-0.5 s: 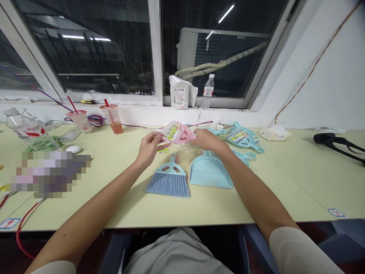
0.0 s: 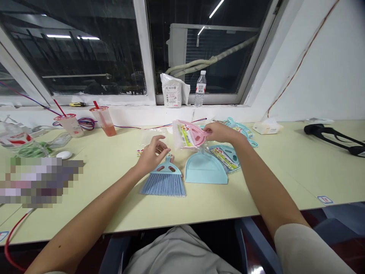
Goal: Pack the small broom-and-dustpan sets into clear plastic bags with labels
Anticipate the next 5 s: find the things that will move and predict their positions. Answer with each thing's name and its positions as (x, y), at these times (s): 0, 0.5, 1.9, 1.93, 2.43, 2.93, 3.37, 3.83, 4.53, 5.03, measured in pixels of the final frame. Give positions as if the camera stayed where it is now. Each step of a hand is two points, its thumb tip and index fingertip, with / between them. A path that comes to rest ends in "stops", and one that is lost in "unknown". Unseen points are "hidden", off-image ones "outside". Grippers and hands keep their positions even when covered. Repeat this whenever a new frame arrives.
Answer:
bagged pink broom-and-dustpan set: (190, 135) (230, 141) (229, 149) (229, 149) (228, 150) (230, 155) (233, 155) stops
small blue broom: (164, 179) (164, 179) (164, 179) (164, 179) (164, 179) (164, 179) (164, 179) (164, 179) (146, 182) (140, 169)
small blue dustpan: (205, 168) (205, 168) (205, 168) (205, 168) (205, 168) (205, 168) (205, 168) (205, 168) (186, 178) (181, 176)
left hand: (169, 150)/(167, 140) (215, 153)/(209, 157) (215, 157)/(218, 156) (215, 157)/(219, 156) (211, 151)/(216, 150) (213, 151)/(211, 144) (214, 153)/(217, 152) (165, 153)/(167, 155) (150, 170)/(148, 167) (145, 157)/(138, 159)
right hand: (209, 139)/(207, 137) (244, 149)/(241, 147) (245, 155)/(240, 152) (244, 155)/(239, 152) (245, 153)/(238, 149) (243, 155)/(237, 152) (244, 155)/(237, 147) (207, 156)/(201, 151) (188, 162)/(184, 163) (185, 162)/(185, 158)

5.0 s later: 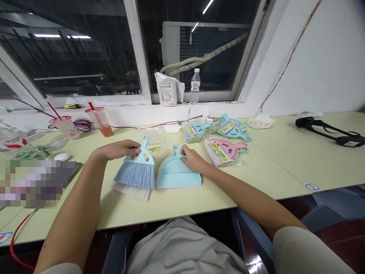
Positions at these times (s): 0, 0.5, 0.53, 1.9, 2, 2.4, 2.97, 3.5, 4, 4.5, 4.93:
small blue broom: (139, 167) (178, 167) (178, 167) (179, 171) (178, 171) (178, 172) (179, 168) (179, 164) (183, 160) stops
small blue dustpan: (178, 172) (179, 174) (179, 174) (179, 177) (179, 177) (179, 177) (179, 173) (179, 169) (183, 165) stops
yellow-green paper label: (153, 148) (153, 148) (153, 148) (153, 148) (153, 148) (153, 148) (153, 148) (153, 148) (148, 149) (146, 146) (185, 149)
left hand: (142, 155)/(136, 158) (174, 153)/(171, 156) (174, 154)/(171, 156) (172, 159)/(175, 155) (172, 159)/(176, 155) (173, 161)/(172, 153) (172, 157)/(172, 155) (174, 149)/(173, 149) (141, 151)/(134, 153) (136, 144)/(132, 146) (172, 145)/(168, 146)
right hand: (182, 159)/(181, 154) (181, 153)/(180, 151) (181, 155)/(180, 151) (179, 157)/(178, 151) (179, 157)/(178, 152) (179, 159)/(178, 152) (180, 154)/(181, 154) (183, 147)/(186, 149) (187, 146)/(188, 147) stops

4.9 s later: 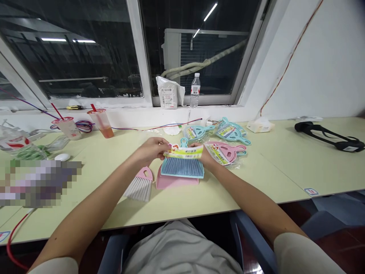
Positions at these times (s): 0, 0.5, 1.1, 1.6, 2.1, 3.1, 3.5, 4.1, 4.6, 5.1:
small blue broom: (182, 164) (184, 159) (184, 159) (183, 159) (177, 154) (148, 151) (156, 154) (164, 154) (162, 156) (162, 156)
small blue dustpan: (182, 167) (184, 164) (184, 164) (183, 164) (177, 160) (148, 153) (155, 158) (163, 158) (161, 159) (161, 159)
yellow-green paper label: (184, 151) (185, 163) (185, 166) (184, 165) (176, 160) (147, 155) (152, 160) (162, 159) (157, 161) (156, 160)
clear plastic bag: (151, 135) (151, 135) (151, 135) (151, 135) (151, 135) (150, 135) (176, 130) (192, 136) (189, 140) (190, 135)
left hand: (171, 147)/(167, 148) (171, 156)/(169, 161) (171, 158)/(167, 162) (167, 153)/(164, 156) (163, 149)/(165, 152) (134, 150)/(133, 153) (142, 149)/(146, 153) (155, 146)/(155, 150) stops
right hand: (187, 149)/(188, 150) (188, 148)/(189, 149) (188, 148)/(188, 149) (188, 148)/(188, 149) (184, 145)/(184, 146) (152, 131)/(154, 130) (188, 126)/(191, 125) (202, 132)/(202, 131) stops

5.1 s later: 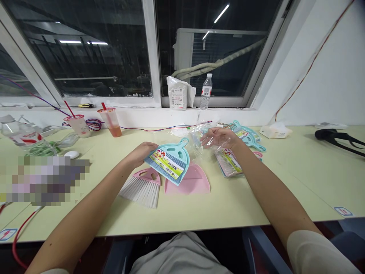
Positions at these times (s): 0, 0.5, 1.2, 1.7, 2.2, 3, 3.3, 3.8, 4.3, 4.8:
small blue broom: (171, 159) (172, 159) (173, 161) (174, 167) (174, 168) (179, 154) (178, 152) (179, 150) (179, 150) (183, 145)
small blue dustpan: (170, 162) (171, 162) (172, 164) (172, 170) (172, 171) (177, 156) (177, 154) (178, 152) (177, 151) (181, 146)
yellow-green paper label: (167, 164) (168, 164) (169, 166) (167, 172) (166, 173) (171, 155) (171, 154) (172, 151) (171, 150) (176, 144)
clear plastic bag: (206, 139) (201, 146) (200, 149) (199, 156) (196, 163) (192, 157) (190, 154) (187, 153) (185, 152) (184, 147)
left hand: (162, 148)/(162, 152) (164, 149)/(163, 153) (165, 150)/(163, 155) (166, 153)/(165, 155) (166, 151)/(163, 153) (171, 154)/(167, 147) (165, 145)/(168, 145) (166, 147)/(172, 147) (166, 146)/(167, 148) (154, 137)/(154, 140)
right hand: (214, 137)/(216, 136) (209, 147)/(205, 143) (209, 149)/(195, 137) (203, 147)/(196, 145) (199, 154)/(195, 152) (197, 150)/(196, 147) (200, 143)/(196, 145) (201, 144)/(198, 144) (201, 146)/(196, 147) (205, 147)/(201, 143)

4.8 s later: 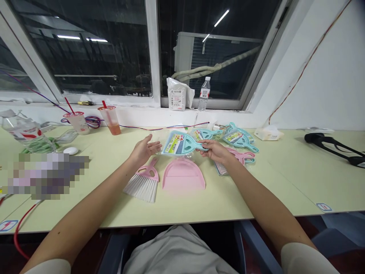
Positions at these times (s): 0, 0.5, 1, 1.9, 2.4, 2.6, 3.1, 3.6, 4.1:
small blue broom: (181, 144) (170, 148) (181, 171) (183, 162) (186, 162) (187, 163) (187, 163) (188, 166) (188, 159)
small blue dustpan: (179, 145) (169, 147) (181, 169) (183, 161) (186, 161) (186, 162) (186, 162) (187, 165) (187, 157)
yellow-green paper label: (174, 143) (166, 142) (180, 160) (181, 153) (184, 152) (185, 153) (180, 152) (177, 151) (184, 148)
clear plastic bag: (182, 145) (170, 150) (182, 170) (183, 161) (186, 162) (187, 162) (185, 163) (185, 165) (187, 159)
left hand: (154, 135)/(153, 138) (155, 142)/(152, 141) (173, 152)/(168, 150) (164, 141)/(166, 149) (169, 150)/(170, 149) (170, 150)/(171, 149) (172, 151)/(171, 153) (174, 152)/(173, 154) (170, 149)/(170, 151)
right hand: (202, 146)/(198, 142) (187, 151)/(188, 156) (191, 153)/(188, 144) (193, 150)/(192, 147) (196, 149)/(195, 147) (196, 151)/(194, 147) (190, 152)/(184, 150) (182, 154)/(178, 155) (198, 145)/(198, 148)

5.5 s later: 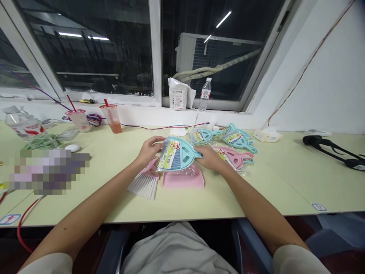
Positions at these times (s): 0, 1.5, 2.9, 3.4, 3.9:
small blue broom: (179, 155) (231, 156) (230, 159) stops
small blue dustpan: (177, 155) (229, 157) stops
yellow-green paper label: (169, 155) (224, 156) (222, 159) stops
clear plastic bag: (177, 157) (230, 157) stops
small pink broom with white bristles: (146, 180) (146, 180) (146, 180) (147, 176) (149, 171)
left hand: (165, 143)/(166, 141) (165, 149)/(168, 151) (160, 150)/(163, 151) unknown
right hand: (195, 157)/(196, 159) (249, 155)/(242, 150) (252, 158)/(246, 147) (186, 165)/(185, 159) (190, 160)/(188, 162)

